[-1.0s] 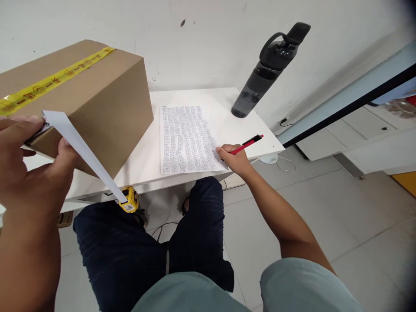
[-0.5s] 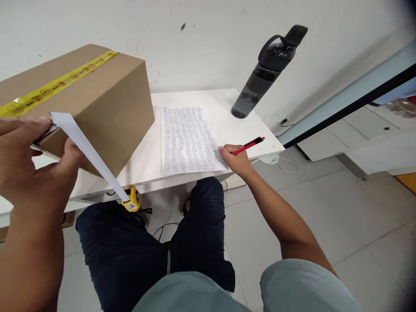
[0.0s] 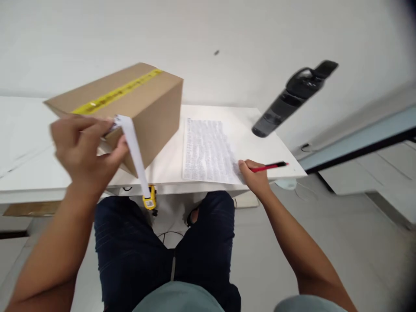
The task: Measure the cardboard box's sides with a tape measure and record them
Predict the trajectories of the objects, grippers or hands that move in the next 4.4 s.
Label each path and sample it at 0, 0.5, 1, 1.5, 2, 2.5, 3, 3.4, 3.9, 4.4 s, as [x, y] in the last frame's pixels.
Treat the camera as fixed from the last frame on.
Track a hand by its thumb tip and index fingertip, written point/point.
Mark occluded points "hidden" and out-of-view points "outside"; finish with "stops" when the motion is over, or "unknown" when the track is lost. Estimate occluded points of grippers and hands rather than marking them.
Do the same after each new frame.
cardboard box with yellow tape: [127, 108] [118, 116] [118, 120] [121, 117] [118, 118] [114, 121] [122, 122] [125, 124] [104, 112] [72, 137]
yellow tape measure: [150, 198] [133, 210] [133, 212] [143, 204] [240, 184] [244, 152] [220, 184] [211, 209] [191, 170] [137, 132]
red and black pen: [266, 167] [227, 152] [200, 143] [205, 142] stops
left hand: [123, 138]/[111, 125] [122, 142]/[117, 132] [123, 142]/[120, 134] [127, 140]/[123, 130] [123, 140]/[119, 131] [97, 129]/[106, 117] [97, 69]/[114, 76] [149, 125]/[154, 104] [101, 94]/[107, 62] [3, 108]/[16, 94]
right hand: [239, 161]/[248, 174] [227, 151]/[224, 144] [204, 159]/[202, 149] [142, 214]/[158, 200] [266, 174]/[236, 158] [237, 171]/[243, 133] [231, 191]/[207, 182] [201, 207]/[200, 200] [177, 172]/[183, 165] [112, 137]/[131, 127]

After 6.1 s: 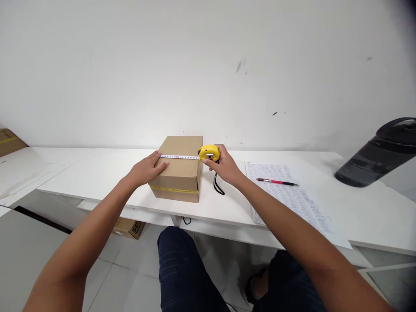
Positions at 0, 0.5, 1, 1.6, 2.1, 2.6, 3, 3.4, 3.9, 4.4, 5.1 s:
cardboard box with yellow tape: [178, 168] [175, 176] [177, 170] [176, 169] [208, 181] [208, 179] [211, 174] [211, 173] [213, 168] [213, 169] [218, 169]
yellow tape measure: [209, 153] [208, 165] [206, 175] [259, 153] [251, 154] [246, 156] [255, 151] [279, 149] [282, 150] [286, 151] [333, 192]
left hand: [168, 161]/[161, 152] [161, 174]/[156, 160] [155, 174]/[152, 166] [189, 178]/[173, 158] [177, 199]/[175, 179] [185, 202]/[177, 187] [188, 197]/[183, 182] [188, 197]/[183, 180] [187, 186]/[180, 171] [185, 186]/[179, 172] [179, 179]/[175, 169]
right hand: [203, 159]/[208, 151] [202, 171]/[207, 161] [200, 184]/[207, 166] [258, 155]/[259, 149] [248, 159]/[248, 142] [245, 164]/[241, 143] [256, 160]/[249, 142] [276, 156]/[270, 141] [278, 156]/[273, 144] [282, 159]/[276, 146] [320, 200]/[326, 184]

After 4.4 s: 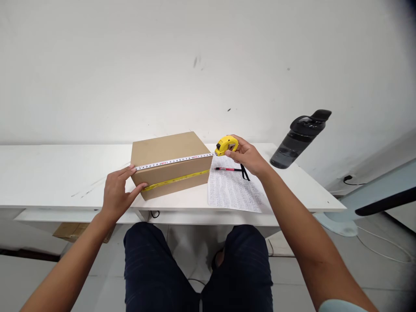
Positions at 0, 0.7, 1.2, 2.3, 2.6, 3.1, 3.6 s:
cardboard box with yellow tape: [172, 164] [172, 163] [175, 157] [151, 171] stops
yellow tape measure: [226, 145] [251, 175] [237, 186] [226, 159] [233, 146] [221, 140] [227, 142]
left hand: [144, 183]/[135, 169] [131, 176]/[126, 165] [152, 161]/[148, 146] [133, 168]/[132, 164] [136, 165]/[131, 141] [135, 170]/[126, 149] [136, 167]/[136, 153]
right hand: [224, 152]/[222, 141] [246, 183]/[252, 170] [232, 190]/[246, 185] [221, 166]/[223, 149] [227, 156]/[229, 133] [219, 146]/[226, 131] [224, 148]/[232, 134]

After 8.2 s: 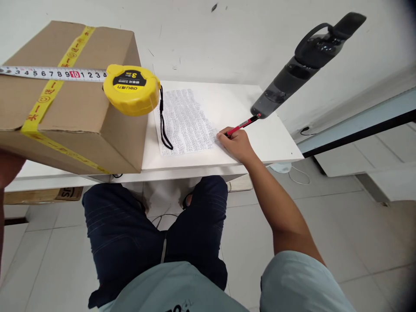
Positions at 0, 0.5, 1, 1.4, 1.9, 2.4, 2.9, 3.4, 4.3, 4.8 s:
cardboard box with yellow tape: hidden hidden [52, 106] [27, 140] outside outside outside outside [60, 96] [51, 110]
yellow tape measure: hidden hidden [141, 98] [126, 107] [108, 105] [104, 97] [113, 104] [102, 100] [157, 127] [123, 71]
red and black pen: [241, 127] [244, 125] [233, 131] [215, 147] [190, 122] [199, 108] [205, 93] stops
right hand: [220, 135]/[219, 140] [220, 136]/[220, 141] [219, 139]/[219, 144] [216, 137]/[214, 134] [215, 132]/[215, 121] [221, 125]/[221, 112] [212, 129]/[214, 118] [125, 120]/[64, 83] [136, 149]/[170, 99] [111, 90]/[131, 47]

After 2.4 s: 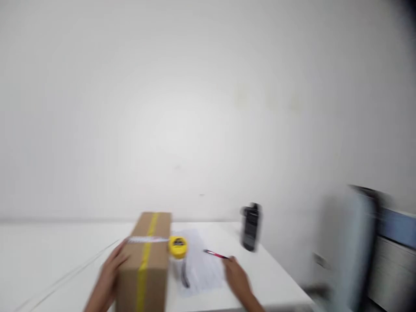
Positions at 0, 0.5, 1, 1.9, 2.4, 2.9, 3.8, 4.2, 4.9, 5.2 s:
cardboard box with yellow tape: [146, 258] [147, 260] [153, 255] [170, 249] [166, 255] [166, 259] [167, 253] [167, 254] [170, 252] [174, 253]
yellow tape measure: [178, 247] [180, 250] [182, 250] [203, 265] [193, 242] [189, 242] [190, 242] [193, 244] [213, 231] [216, 234]
red and black pen: [217, 255] [215, 244] stops
left hand: [129, 252]/[128, 239] [132, 252]/[131, 241] [130, 252]/[131, 242] [132, 310]/[119, 276] [128, 273]/[130, 256] [138, 289]/[123, 265] [155, 276]/[131, 257] [153, 276]/[134, 258] [151, 278]/[137, 257] [153, 278]/[138, 257]
right hand: [234, 263]/[231, 251] [229, 266]/[228, 255] [186, 259]/[175, 246] [196, 276]/[206, 251] [191, 250]/[194, 233] unknown

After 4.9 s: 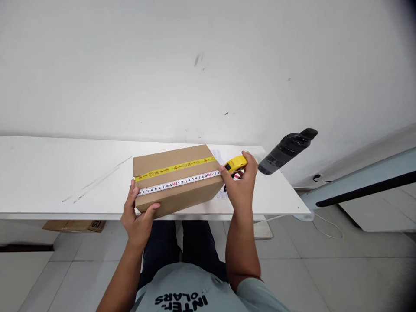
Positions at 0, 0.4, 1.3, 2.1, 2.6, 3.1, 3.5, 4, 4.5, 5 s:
cardboard box with yellow tape: [177, 179] [181, 180] [179, 180] [183, 182] [178, 169] [174, 179] [170, 187] [171, 184] [170, 182] [169, 180]
yellow tape measure: [237, 164] [240, 167] [243, 169] [264, 179] [251, 185] [219, 177] [232, 186] [241, 187] [232, 186] [209, 179]
left hand: [158, 200]/[136, 187] [159, 200]/[138, 187] [157, 199]/[140, 187] [152, 188]/[127, 171] [147, 151]/[135, 151] unknown
right hand: [222, 168]/[241, 151] [229, 169]/[243, 154] [230, 170]/[245, 155] [249, 172]/[275, 171] [248, 181]/[264, 181] [215, 178]/[227, 169] [225, 189]/[240, 175] [232, 192]/[248, 179] [223, 191]/[239, 180] [203, 185]/[213, 171]

